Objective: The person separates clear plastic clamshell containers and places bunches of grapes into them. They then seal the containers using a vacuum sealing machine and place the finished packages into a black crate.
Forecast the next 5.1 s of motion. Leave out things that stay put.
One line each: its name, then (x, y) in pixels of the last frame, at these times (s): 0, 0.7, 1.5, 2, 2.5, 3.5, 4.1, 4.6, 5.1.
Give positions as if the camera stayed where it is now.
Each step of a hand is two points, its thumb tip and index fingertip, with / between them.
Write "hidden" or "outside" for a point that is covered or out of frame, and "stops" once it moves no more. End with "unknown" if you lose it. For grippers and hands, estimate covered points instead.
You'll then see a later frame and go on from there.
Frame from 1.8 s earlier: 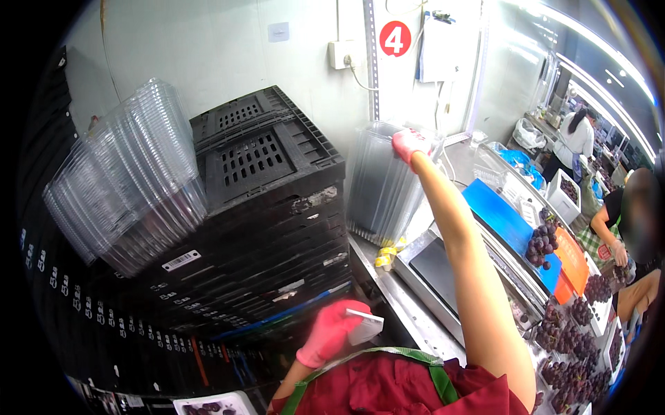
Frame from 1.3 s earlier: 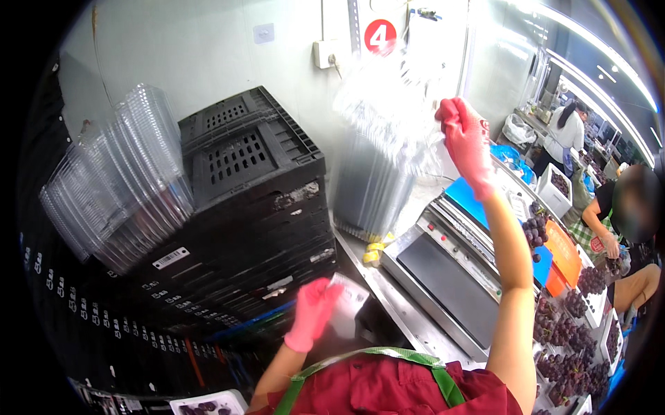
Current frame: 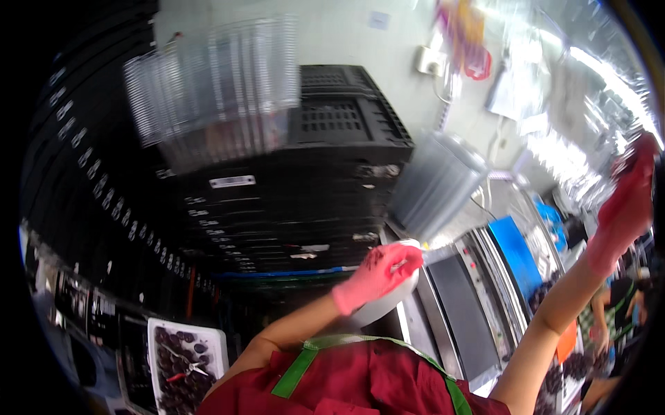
clear plastic clamshell container: hidden hidden (462, 164) (462, 170) (496, 157) (544, 143) (198, 32) hidden hidden
long white label strip: (393, 290) (345, 303) (370, 299) (384, 294) (401, 269) (420, 297) (317, 301) (347, 306) (367, 293)
left hand: (415, 263)/(419, 255) (327, 285)/(328, 275) (360, 277)/(362, 272) (375, 277)/(376, 276) (404, 251)/(400, 256) (434, 266)/(438, 256) (311, 291)/(309, 276) (339, 282)/(346, 284) (366, 286)/(371, 268)
right hand: (614, 137)/(613, 118) (223, 30)/(223, 24) (432, 149)/(423, 156) (442, 144)/(440, 145) (539, 157)/(528, 160) (618, 175)/(613, 156) (192, 19)/(197, 28) (435, 90)/(441, 80) (451, 157)/(451, 159)

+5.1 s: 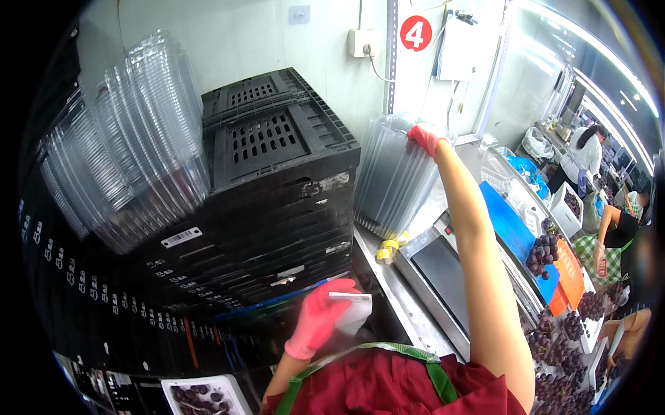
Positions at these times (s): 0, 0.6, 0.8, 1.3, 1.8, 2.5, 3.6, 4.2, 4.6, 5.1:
clear plastic clamshell container: (410, 131) (426, 161) (447, 216) (439, 230) hidden hidden hidden hidden hidden hidden
long white label strip: (353, 311) (376, 284) (418, 285) (410, 283) (349, 320) (347, 320) (394, 332) (363, 325) (276, 291) outside
left hand: (350, 304)/(350, 284) (365, 264)/(369, 263) (412, 256)/(415, 265) (409, 253)/(408, 263) (357, 293)/(357, 285) (336, 295)/(349, 292) (380, 332)/(384, 294) (345, 315)/(343, 312) (185, 294)/(176, 279) (151, 411)/(152, 400)
right hand: (409, 138)/(409, 140) (495, 151)/(484, 159) (499, 187)/(487, 194) (492, 205)/(487, 217) unknown

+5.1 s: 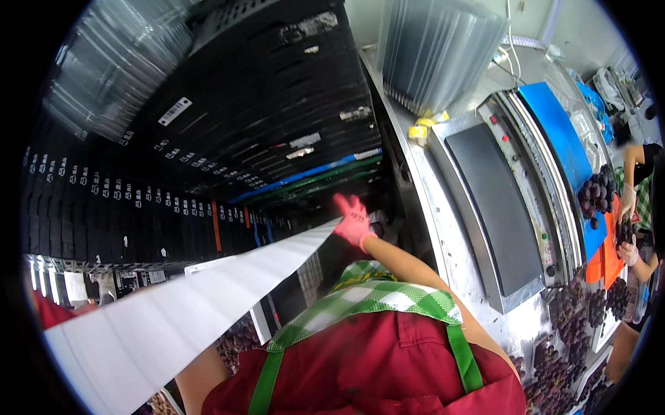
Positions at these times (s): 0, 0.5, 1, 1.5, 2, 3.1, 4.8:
long white label strip: (208, 301) (278, 153) outside outside outside stops
stack of labeled clear clamshells: (120, 64) (120, 64) (120, 64) (120, 64) (120, 64) (120, 64) (570, 123)
left hand: (120, 280)/(125, 271) (108, 279)/(123, 282) (419, 103)/(426, 59) (474, 2)/outside (464, 18)/(454, 24) (369, 108)/(364, 90) (526, 164)/(555, 129)
right hand: (332, 229)/(338, 196) outside unknown

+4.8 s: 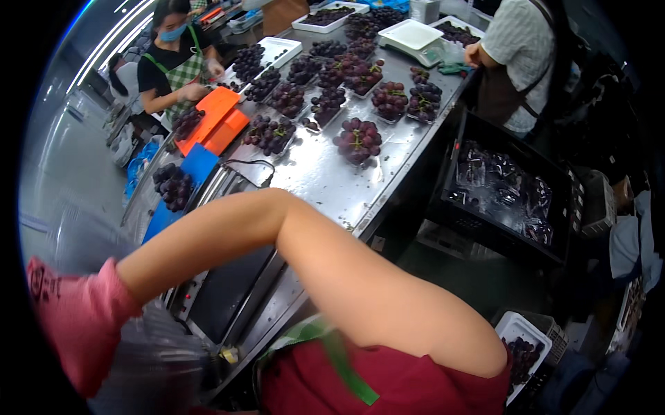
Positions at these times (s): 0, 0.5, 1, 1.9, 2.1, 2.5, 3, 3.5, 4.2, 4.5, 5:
stack of labeled clear clamshells: (130, 337) (91, 317) (100, 329) (107, 357) (101, 351) (103, 353) (99, 398) hidden hidden hidden hidden
tall stack of clear clamshells: (88, 244) (88, 244) (88, 244) (88, 244) (88, 244) (88, 244) (88, 244) (88, 244) (160, 370) (146, 352) (131, 320)
left hand: (169, 350)/(141, 327) (111, 368)/(104, 364) (141, 353)/(128, 371) (132, 388)/(134, 404) (133, 385)/(131, 403) (138, 397)/(133, 386) outside unknown

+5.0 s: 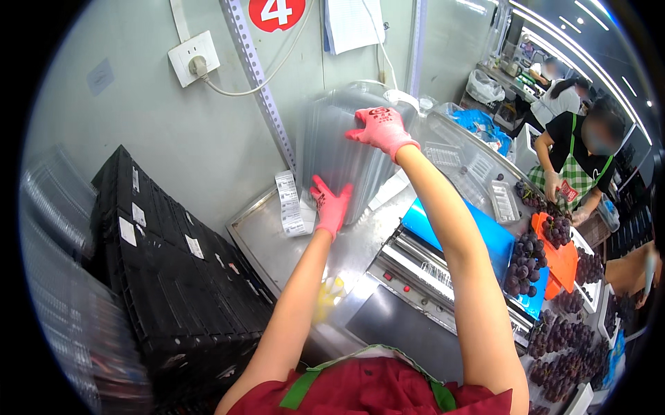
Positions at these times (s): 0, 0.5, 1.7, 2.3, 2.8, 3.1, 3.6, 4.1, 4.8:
stack of labeled clear clamshells: (73, 306) (73, 306) (302, 316) (281, 252) (289, 252) stops
tall stack of clear clamshells: (348, 156) (356, 144) stops
clear tray of dark grapes: (525, 264) (525, 264) (525, 264) (525, 264) (525, 264) (525, 264) (525, 264) (518, 258) (505, 263)
left hand: (352, 185)/(314, 177) (363, 262)/(342, 234) (273, 394)/(239, 373) (303, 304)/(311, 308) (329, 322)/(333, 319) (405, 318)/(408, 312) (514, 225)/(504, 213) (517, 204)/(506, 216) (472, 232)/(458, 214)
right hand: (348, 135)/(363, 123) (320, 117)/(340, 84) outside (304, 281)/(317, 267) (334, 302)/(340, 278) (478, 340)/(484, 333) (517, 296)/(515, 300) (534, 274)/(532, 272) (527, 272)/(523, 268)

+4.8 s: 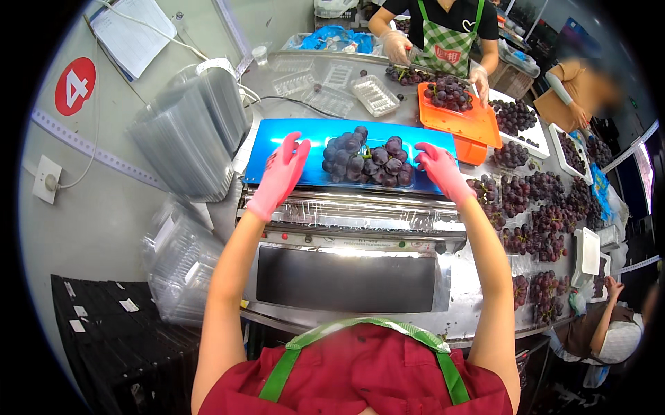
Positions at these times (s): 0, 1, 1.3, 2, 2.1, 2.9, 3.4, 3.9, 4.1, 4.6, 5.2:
clear tray of dark grapes: (367, 161) (367, 161) (367, 161) (369, 159) (370, 157) (369, 148) (364, 255) (348, 300) (339, 327) (264, 363) (249, 368)
clear cling film sheet: hidden (364, 223) (371, 168) (365, 174) (366, 174) (366, 171) (364, 250) (354, 285) (354, 304) (286, 334) (269, 355)
left hand: (311, 148)/(298, 138) (256, 209)/(267, 212) (212, 145)/(237, 147) (313, 161)/(319, 146) (318, 157)/(320, 144) (327, 134)/(340, 150) (303, 249)/(308, 242) (289, 261)/(312, 245) (294, 277)/(317, 261) (244, 328)/(253, 309) (214, 350)/(237, 324)
right hand: (422, 152)/(417, 149) (470, 230)/(459, 231) (533, 196)/(519, 184) (414, 166)/(420, 155) (413, 163)/(422, 154) (412, 143)/(400, 162) (418, 230)/(406, 235) (398, 256)/(395, 233) (412, 258)/(368, 257) (283, 310)/(276, 312) (197, 276)/(193, 270)

